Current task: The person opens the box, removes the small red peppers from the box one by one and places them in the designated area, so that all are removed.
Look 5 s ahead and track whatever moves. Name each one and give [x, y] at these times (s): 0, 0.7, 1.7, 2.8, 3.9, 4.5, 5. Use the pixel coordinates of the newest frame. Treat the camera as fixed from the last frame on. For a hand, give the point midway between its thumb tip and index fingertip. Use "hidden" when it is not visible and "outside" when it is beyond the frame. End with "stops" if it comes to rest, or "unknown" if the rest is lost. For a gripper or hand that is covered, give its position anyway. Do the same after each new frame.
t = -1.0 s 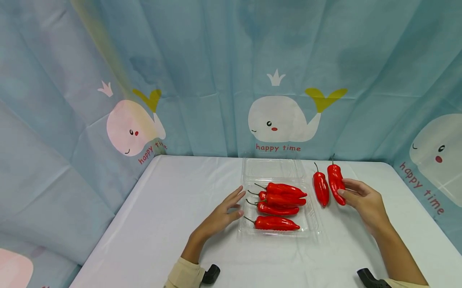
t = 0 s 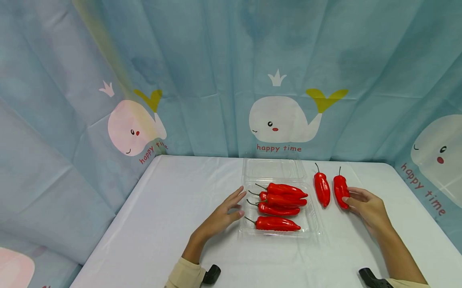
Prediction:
right hand: [344, 193] [345, 193] [348, 188] [324, 185] [294, 207] [284, 217] [281, 220]

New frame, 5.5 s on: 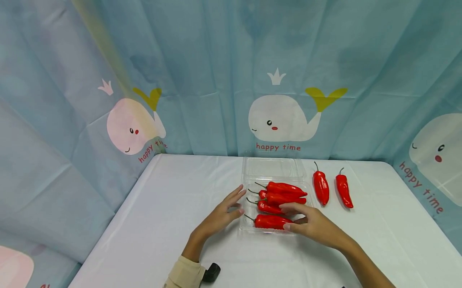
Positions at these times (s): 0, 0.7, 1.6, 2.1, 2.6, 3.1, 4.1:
red pepper: [275, 222] [274, 222] [274, 222] [276, 223] [277, 219] [280, 213] [285, 205]
right hand: [278, 221] [277, 221] [276, 223] [279, 220] [281, 218] [284, 214] [289, 207]

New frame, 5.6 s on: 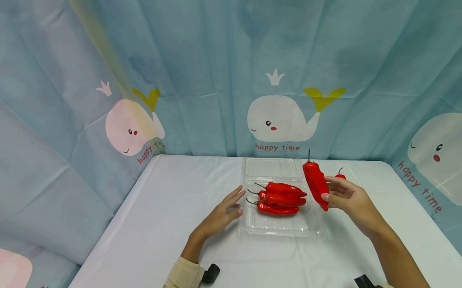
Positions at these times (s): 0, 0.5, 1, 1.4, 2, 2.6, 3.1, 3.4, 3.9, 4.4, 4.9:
red pepper: [316, 184] [331, 178] [344, 174] [351, 174] [359, 177] [361, 184] [361, 189] stops
right hand: [320, 187] [335, 182] [348, 179] [354, 178] [363, 180] [365, 187] [364, 192] stops

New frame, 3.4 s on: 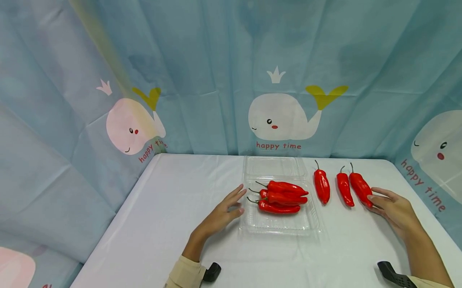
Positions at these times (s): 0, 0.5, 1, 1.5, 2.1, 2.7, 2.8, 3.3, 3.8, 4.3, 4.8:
right hand: [370, 192] [370, 192] [368, 193] [369, 193] [376, 190] [372, 184] [370, 182] [358, 180] [344, 181] [332, 182] [323, 184]

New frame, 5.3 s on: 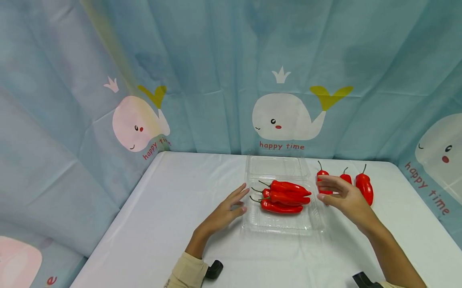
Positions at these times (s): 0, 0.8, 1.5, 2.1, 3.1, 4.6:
red pepper: [289, 198] [289, 198] [288, 198] [287, 210] [288, 213] [290, 209]
right hand: [316, 186] [297, 194] [288, 197] [281, 203] [279, 210] [281, 205]

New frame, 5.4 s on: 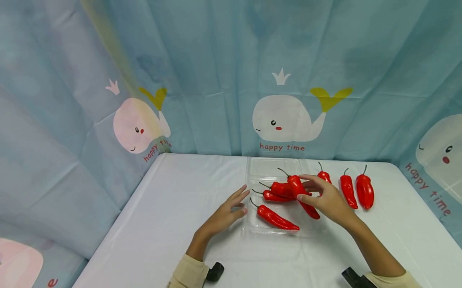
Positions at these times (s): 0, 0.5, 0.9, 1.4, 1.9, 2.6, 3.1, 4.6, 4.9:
red pepper: [302, 195] [320, 189] [334, 188] [351, 186] [369, 186] [382, 191] [385, 195] stops
right hand: [296, 188] [315, 179] [331, 177] [351, 175] [370, 176] [388, 183] [391, 187] stops

